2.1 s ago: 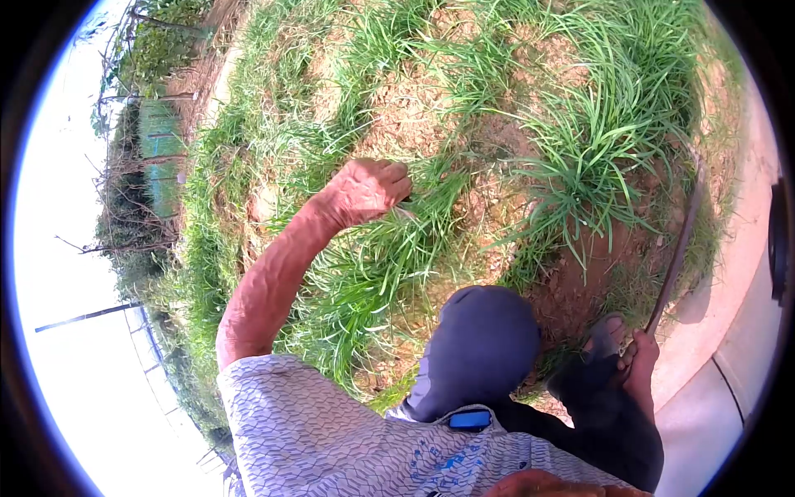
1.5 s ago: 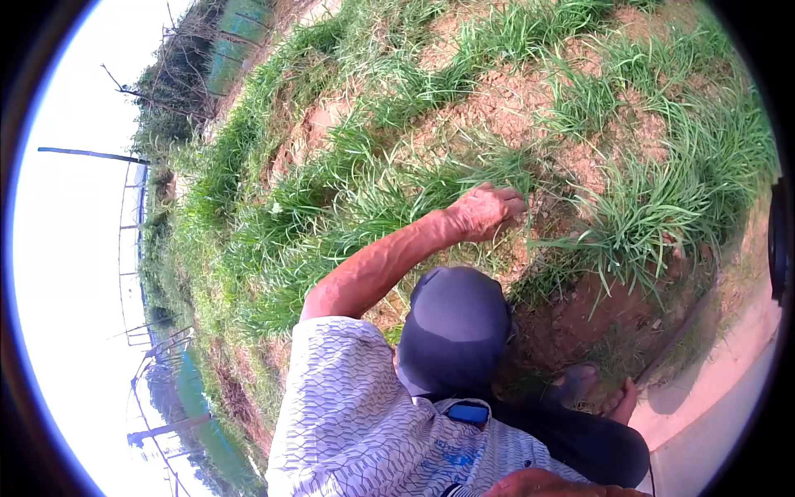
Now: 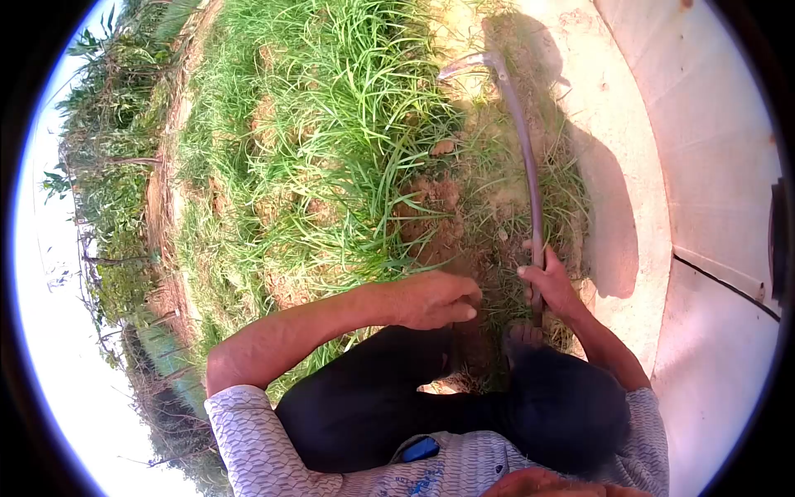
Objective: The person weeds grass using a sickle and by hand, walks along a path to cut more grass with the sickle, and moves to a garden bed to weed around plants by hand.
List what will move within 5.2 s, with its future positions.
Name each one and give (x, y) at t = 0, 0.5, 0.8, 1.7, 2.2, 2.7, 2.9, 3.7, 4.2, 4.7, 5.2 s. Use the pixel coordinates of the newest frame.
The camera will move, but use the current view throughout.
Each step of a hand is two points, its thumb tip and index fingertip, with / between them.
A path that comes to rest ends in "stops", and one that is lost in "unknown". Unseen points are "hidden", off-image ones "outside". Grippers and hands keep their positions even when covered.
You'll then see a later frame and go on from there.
long-handled sickle: (527, 152) (516, 120) (523, 179) (504, 169) (540, 152) (495, 147) (495, 156) (560, 185) (516, 139) (497, 159) (492, 196)
left hand: (473, 313)/(478, 296) (549, 170)/(541, 160) (557, 224)/(549, 221) (541, 215)/(532, 214) (575, 209)/(565, 203) (530, 187)/(520, 189) (531, 198)/(521, 200) (475, 149)/(473, 128) (408, 115)/(395, 123) (405, 120)/(396, 127) (406, 137)/(400, 140)
right hand: (525, 266)/(528, 258) (524, 262)/(537, 258) (538, 319)/(551, 308) (527, 310)/(537, 298) (546, 303)/(555, 294) (520, 281)/(528, 268) (521, 291)/(527, 279) (552, 329)/(557, 314) (528, 248)/(536, 238) (518, 276)/(524, 266) (528, 337)/(534, 326)

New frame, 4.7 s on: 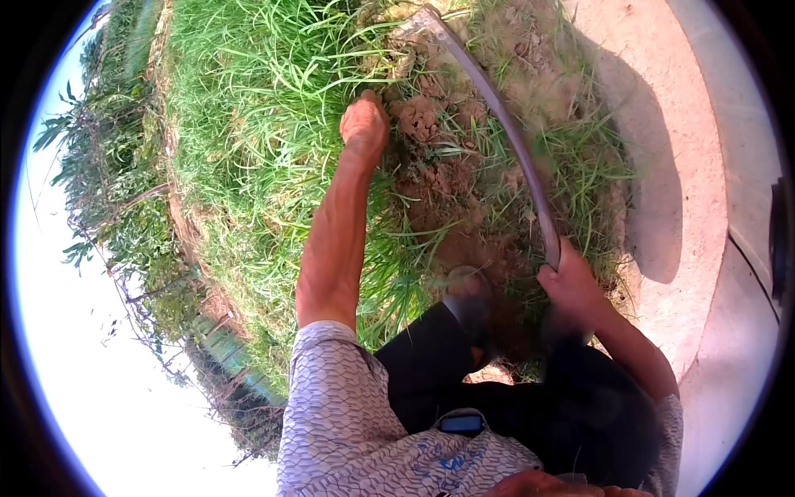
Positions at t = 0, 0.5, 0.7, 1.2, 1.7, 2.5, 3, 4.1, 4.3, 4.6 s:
long-handled sickle: (507, 122) (511, 162) (541, 203) (562, 156) (558, 153) (555, 151) (585, 137) (586, 154) stops
tuft of green weeds: hidden hidden hidden hidden hidden hidden hidden (466, 145) (389, 94) (441, 158)
left hand: (379, 96)/(373, 105) (386, 117)/(381, 122) (419, 164)/(409, 167) (382, 156)/(377, 155) (373, 145)/(370, 147) (426, 150)/(415, 144) (397, 50)/(375, 43) (487, 173)/(468, 158) (405, 114)/(393, 119) (444, 194)/(443, 179)
right hand: (550, 272)/(558, 255) (566, 328)/(573, 313) (596, 351)/(603, 335) (585, 319)/(589, 298) (579, 310)/(582, 291) (579, 308)/(587, 293) (583, 310)/(591, 293) stops

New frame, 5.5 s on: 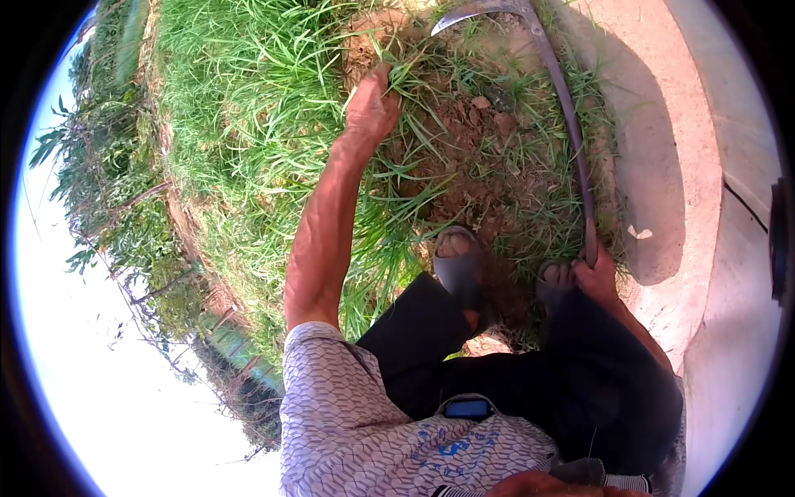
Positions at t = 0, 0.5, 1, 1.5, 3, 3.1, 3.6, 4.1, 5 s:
long-handled sickle: (566, 106) (567, 109) (570, 114) (565, 104) (536, 86) (531, 79) outside outside (484, 26)
tuft of green weeds: (400, 77) (423, 111) (377, 138) hidden hidden hidden hidden hidden hidden
left hand: (400, 87)/(395, 72) (435, 155)/(428, 135) (393, 154)/(391, 154) (410, 199)/(409, 185) (351, 100)/(349, 72) (328, 102)/(323, 73) (321, 128)/(303, 100) (333, 165)/(322, 142) (367, 89)/(372, 65)
right hand: (578, 260)/(583, 253) (578, 261)/(583, 254) (578, 260)/(582, 254) (578, 260)/(582, 254) (556, 264)/(567, 262) (551, 272)/(563, 272) (462, 114)/(484, 135) (483, 59)/(499, 83) (577, 127)/(569, 147)

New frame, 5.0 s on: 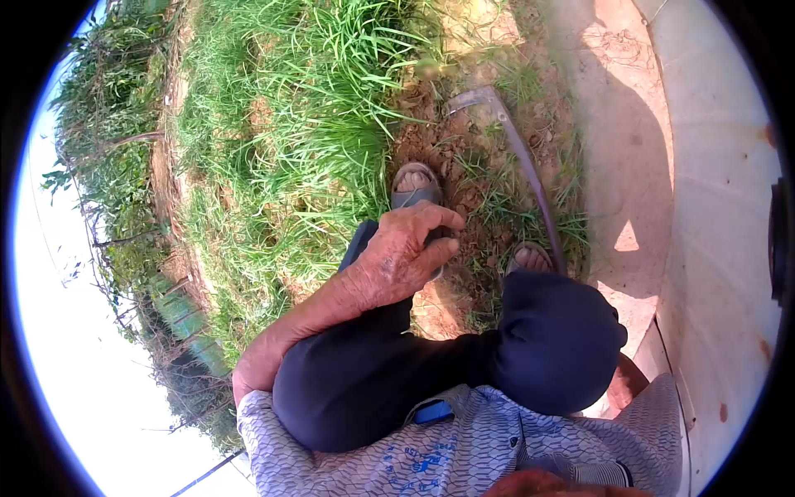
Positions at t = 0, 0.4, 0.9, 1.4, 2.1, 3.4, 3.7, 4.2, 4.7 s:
long-handled sickle: (527, 168) (559, 142) (551, 141) (504, 123) (490, 48) (509, 63) (485, 71) (508, 92) (503, 64)
left hand: (452, 253)/(457, 228) (421, 115)/(423, 100) (425, 85)/(421, 86) (413, 70)/(404, 75) (392, 19)/(386, 20) (392, 47)/(387, 45) (388, 39)/(390, 14) (400, 79)/(394, 77) (382, 47)/(387, 38)
right hand: (557, 272)/(546, 280) (568, 259)/(562, 262) (548, 258)/(546, 267) (537, 228)/(541, 242) (517, 126)/(526, 145) (520, 147)/(526, 169) (498, 152)/(502, 171) (536, 200)/(541, 218) (511, 150)/(517, 167)

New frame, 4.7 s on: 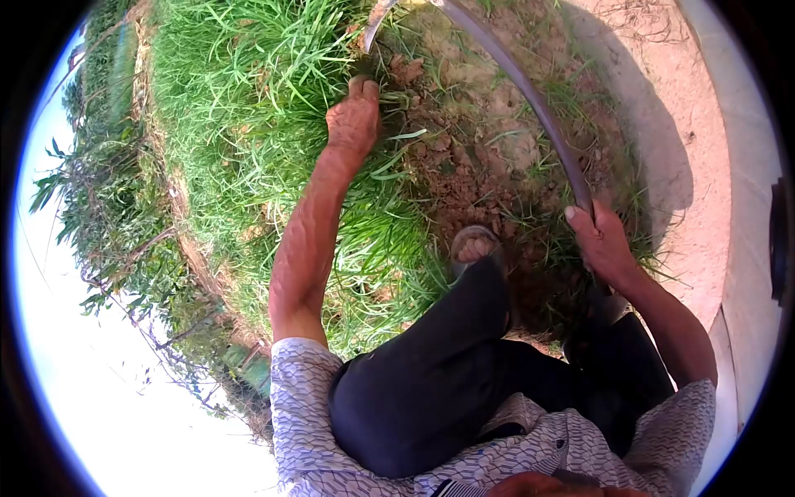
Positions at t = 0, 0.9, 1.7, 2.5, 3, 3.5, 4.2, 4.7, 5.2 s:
long-handled sickle: (528, 89) (558, 112) (596, 106) (585, 152) (566, 167) (546, 162) (535, 163) stops
left hand: (369, 108)/(369, 94) (348, 69)/(341, 75) (401, 101)/(392, 88) (451, 216)/(453, 199) (398, 217)/(394, 202) (400, 207)/(399, 184) (391, 223)/(388, 207) (402, 251)/(408, 232) (304, 229)/(309, 225)
right hand: (570, 212)/(579, 224) (607, 254)/(615, 267) (629, 247)/(630, 252) (632, 291)/(636, 299) (621, 288)/(629, 286) (579, 263)/(587, 255) (419, 191)/(394, 170) (410, 186)/(409, 163) (424, 197)/(416, 181)

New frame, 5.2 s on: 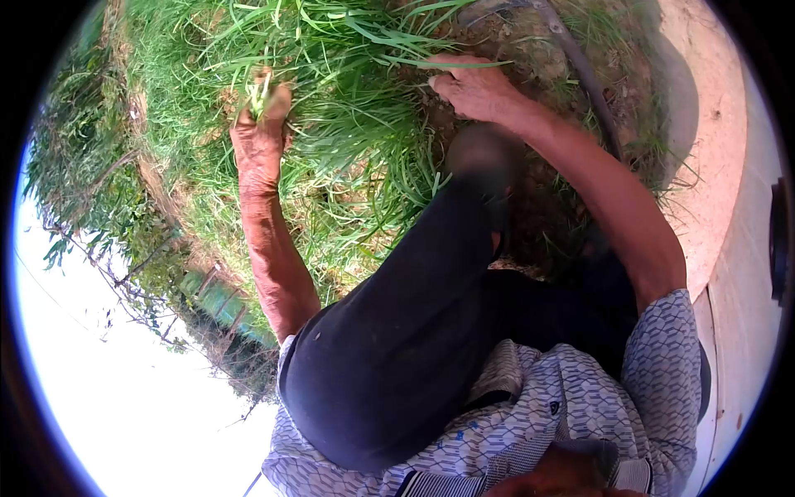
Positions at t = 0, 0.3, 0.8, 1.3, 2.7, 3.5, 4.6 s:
long-handled sickle: (586, 77) (586, 77) (586, 77) (586, 77) hidden (599, 89) (673, 73)
handful of thin grass weeds: (261, 94) (262, 136) hidden hidden (273, 160) hidden hidden
left hand: (276, 102)/(283, 99) (272, 133)/(272, 129) (335, 93)/(334, 85) (367, 82)/(365, 68) (226, 185)/(204, 180) (494, 226)/(508, 189) (558, 22)/(546, 4)
right hand: (434, 80)/(424, 64) (379, 93)/(387, 83) (381, 90)/(379, 65) (395, 89)/(384, 64) (536, 72)/(521, 38) (631, 202)/(637, 191) (694, 202)/(698, 206)

